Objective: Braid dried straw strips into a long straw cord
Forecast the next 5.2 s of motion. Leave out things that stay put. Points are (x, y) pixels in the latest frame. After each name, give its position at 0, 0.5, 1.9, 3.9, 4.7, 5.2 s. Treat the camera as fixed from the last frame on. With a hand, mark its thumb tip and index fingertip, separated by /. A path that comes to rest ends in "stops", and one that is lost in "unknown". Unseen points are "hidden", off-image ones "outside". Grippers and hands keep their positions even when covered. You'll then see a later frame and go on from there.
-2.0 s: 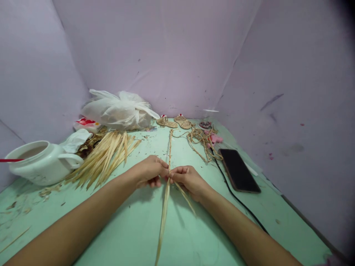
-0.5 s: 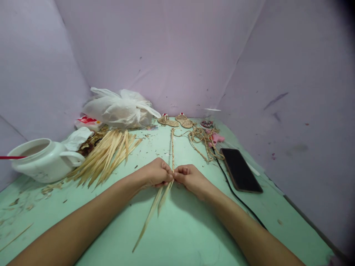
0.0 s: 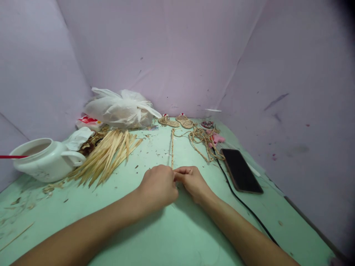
dried straw strip: hidden hidden hidden (113, 147) (141, 208) (131, 206)
left hand: (173, 187)/(171, 190) (175, 177)/(175, 178) (173, 178)/(172, 179) (128, 129)/(127, 130) (169, 179)/(162, 182) (168, 181)/(158, 182)

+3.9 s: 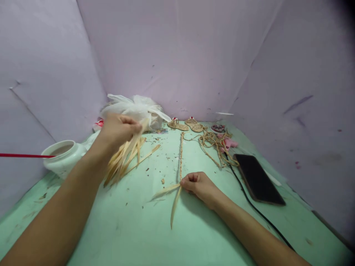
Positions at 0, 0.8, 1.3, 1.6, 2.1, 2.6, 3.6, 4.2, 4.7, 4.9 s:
dried straw strip: (129, 150) (153, 211) (144, 208) (171, 224) (198, 229) (203, 229) (217, 223) (214, 246) (220, 229) (220, 230)
left hand: (142, 133)/(141, 134) (181, 184)/(173, 186) (180, 185)/(170, 186) (187, 186)/(175, 189) (195, 188)/(187, 188) (187, 187)/(185, 190) (185, 186)/(184, 188) (184, 190)/(185, 190) (188, 187)/(183, 190) (187, 188)/(186, 194)
right hand: (181, 185)/(184, 189) (182, 186)/(184, 189) (183, 186)/(183, 189) (183, 186)/(183, 189) (183, 185)/(185, 187) (185, 182)/(186, 185) (189, 185)/(188, 188) (186, 199)/(185, 205) (185, 183)/(187, 189) (185, 186)/(189, 194)

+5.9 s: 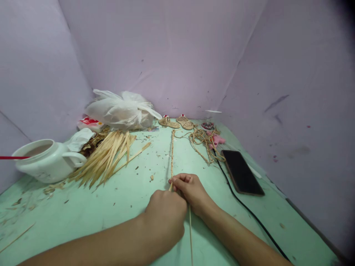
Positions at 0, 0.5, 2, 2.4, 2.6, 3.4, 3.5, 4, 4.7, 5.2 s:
dried straw strip: (190, 225) (196, 224) (204, 220) hidden hidden hidden hidden hidden hidden hidden
left hand: (180, 209)/(178, 212) (173, 189)/(175, 189) (172, 184)/(170, 187) (172, 188)/(170, 188) (174, 187)/(173, 188) (171, 187)/(168, 193) (170, 189)/(167, 196) (175, 182)/(173, 185) (176, 188)/(175, 191) (177, 187)/(176, 189)
right hand: (171, 179)/(171, 184) (170, 177)/(173, 186) (175, 181)/(175, 188) (178, 197)/(177, 203) (173, 201)/(175, 206) (175, 184)/(177, 188) (174, 184)/(176, 187) (170, 181)/(175, 184) (181, 190)/(174, 183) (196, 165)/(189, 163)

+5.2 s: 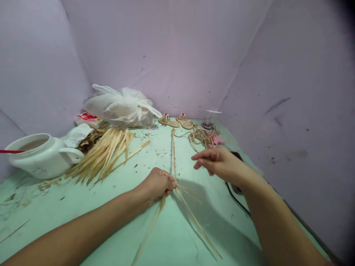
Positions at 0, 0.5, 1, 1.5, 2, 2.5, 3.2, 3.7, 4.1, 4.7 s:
braided straw cord: (175, 161) (166, 137) (171, 159) (175, 160) (175, 159) (175, 159) (176, 160) (177, 158) stops
dried straw strip: (128, 159) (157, 160) (214, 162) (213, 224) (211, 229) (211, 228) (164, 229) (164, 229) (168, 228) (179, 229)

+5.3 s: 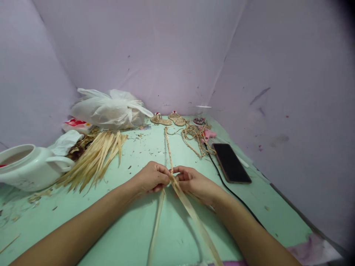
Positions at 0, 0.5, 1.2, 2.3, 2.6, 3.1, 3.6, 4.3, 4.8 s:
dried straw strip: (197, 222) (187, 224) (187, 224) (174, 225) (172, 225) (172, 225) (178, 253) (116, 203) (137, 228)
left hand: (169, 182)/(172, 181) (174, 177)/(172, 182) (169, 181)/(164, 183) (169, 178)/(166, 183) (168, 180)/(164, 185) (160, 181)/(157, 187) (179, 210)/(179, 212) (150, 187)/(144, 188) (171, 182)/(165, 190)
right hand: (172, 188)/(170, 175) (170, 187)/(175, 174) (173, 178)/(174, 183) (169, 183)/(169, 184) (169, 180)/(174, 183) (167, 176)/(169, 181) (169, 176)/(173, 180) (168, 174)/(172, 178) (165, 178)/(168, 181)

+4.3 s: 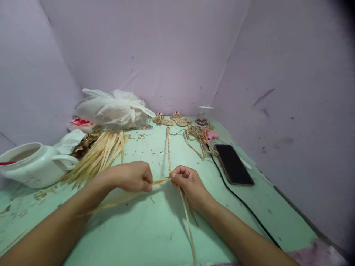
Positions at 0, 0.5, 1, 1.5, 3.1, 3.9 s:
dried straw strip: (119, 201) (140, 227) hidden hidden hidden hidden
left hand: (153, 187)/(147, 187) (174, 182)/(168, 190) (166, 185)/(165, 192) (171, 185)/(167, 190) unknown
right hand: (170, 174)/(174, 178) (167, 178)/(170, 181) (174, 185)/(174, 188) (174, 188)/(177, 195) (165, 182)/(167, 183) (171, 187)/(171, 190)

